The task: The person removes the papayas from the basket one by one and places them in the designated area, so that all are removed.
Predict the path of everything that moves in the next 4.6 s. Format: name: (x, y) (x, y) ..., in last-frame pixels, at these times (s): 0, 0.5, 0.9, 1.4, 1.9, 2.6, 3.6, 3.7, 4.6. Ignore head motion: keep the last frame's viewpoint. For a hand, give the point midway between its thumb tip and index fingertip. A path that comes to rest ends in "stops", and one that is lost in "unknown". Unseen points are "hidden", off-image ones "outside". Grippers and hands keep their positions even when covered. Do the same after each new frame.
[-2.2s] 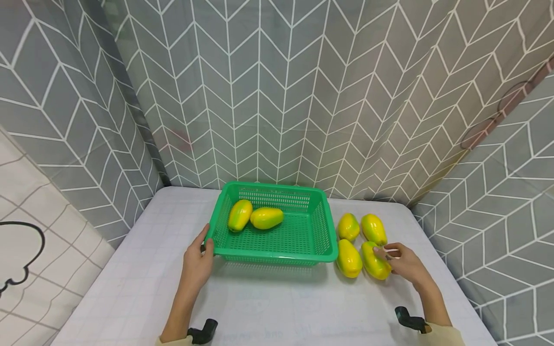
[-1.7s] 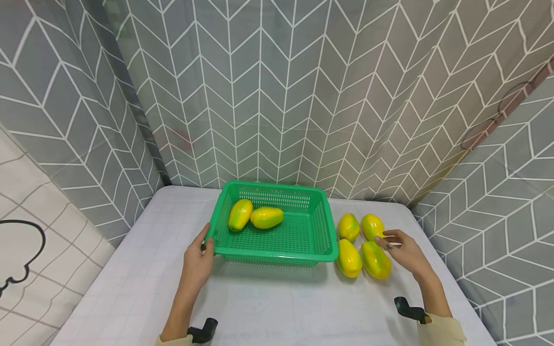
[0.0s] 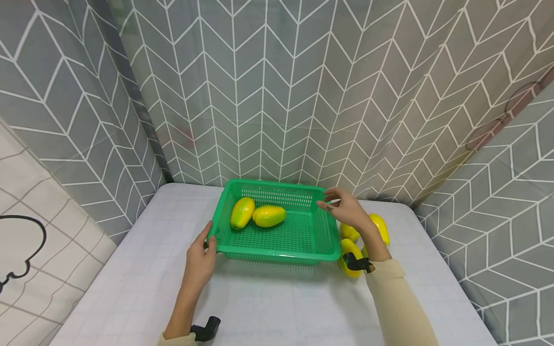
right hand: (320, 199) (308, 199) (299, 197) (293, 198) (287, 199) (279, 199) (273, 206) (271, 206) (264, 213)

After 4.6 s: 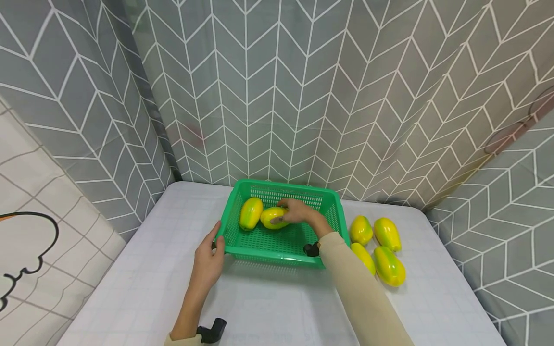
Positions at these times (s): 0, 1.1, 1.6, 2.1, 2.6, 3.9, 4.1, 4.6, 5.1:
yellow-green papaya: (277, 218) (281, 220) (287, 213) (293, 208) (301, 205) (333, 206) (340, 208) (355, 215) (370, 225)
right hand: (272, 214) (277, 219) (283, 211) (291, 205) (299, 203) (331, 202) (339, 205) (356, 211) (371, 221)

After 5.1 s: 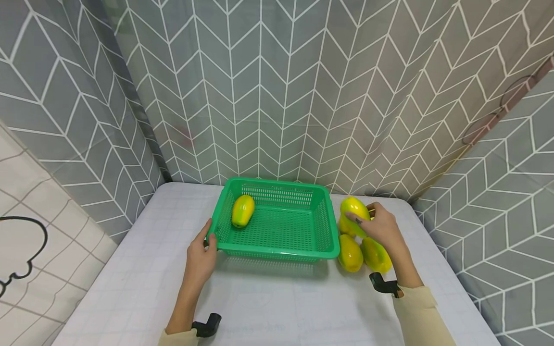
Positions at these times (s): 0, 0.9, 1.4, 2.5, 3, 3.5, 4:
yellow-green papaya: (356, 216) (369, 243) (372, 258) (368, 285) (365, 287) (363, 293) (363, 293)
right hand: (358, 212) (374, 240) (375, 255) (370, 281) (366, 283) (364, 290) (365, 291)

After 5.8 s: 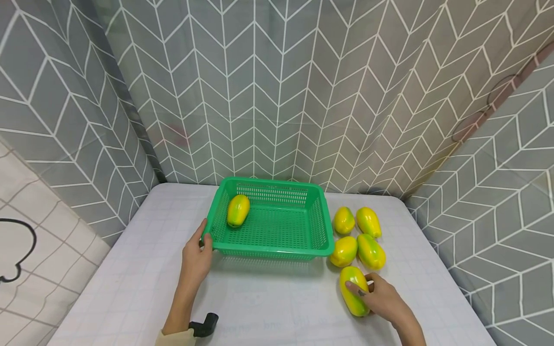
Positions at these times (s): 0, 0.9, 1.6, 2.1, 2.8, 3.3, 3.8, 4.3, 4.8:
yellow-green papaya: (355, 291) (343, 282) stops
right hand: (354, 287) (362, 268) (337, 222) (315, 204) (296, 192) (287, 190) (277, 191) (266, 191) (256, 196)

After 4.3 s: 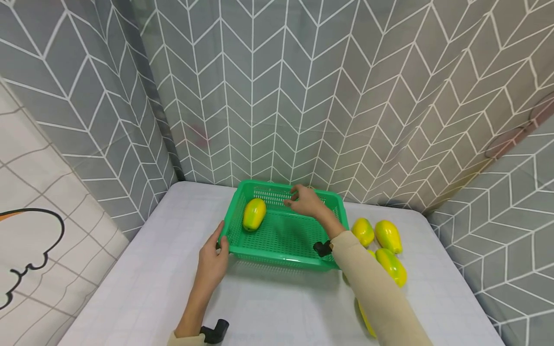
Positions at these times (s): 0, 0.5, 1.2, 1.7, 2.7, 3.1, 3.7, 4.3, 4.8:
yellow-green papaya: (255, 214) (255, 214) (255, 214) (254, 214) (253, 218) (253, 220) (265, 218) (286, 216) (305, 218)
left hand: (221, 230) (221, 230) (220, 230) (221, 230) (219, 236) (218, 239) (215, 242) stops
right hand: (285, 197) (273, 201) (260, 207) (255, 207) (249, 211) (249, 213) (259, 210) (283, 207) (302, 209)

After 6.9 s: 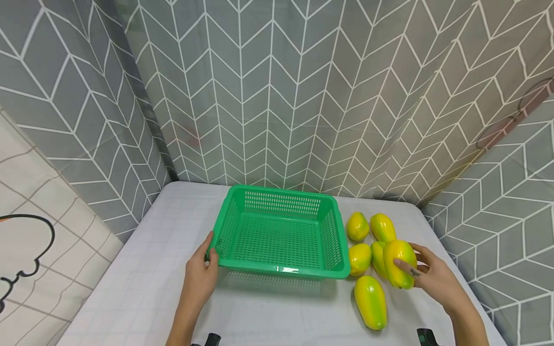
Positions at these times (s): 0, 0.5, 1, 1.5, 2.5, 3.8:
yellow-green papaya: (400, 264) (401, 276) (404, 283) (401, 296) (399, 303) (398, 306)
right hand: (403, 252) (403, 264) (405, 272) (400, 287) (398, 295) (406, 289)

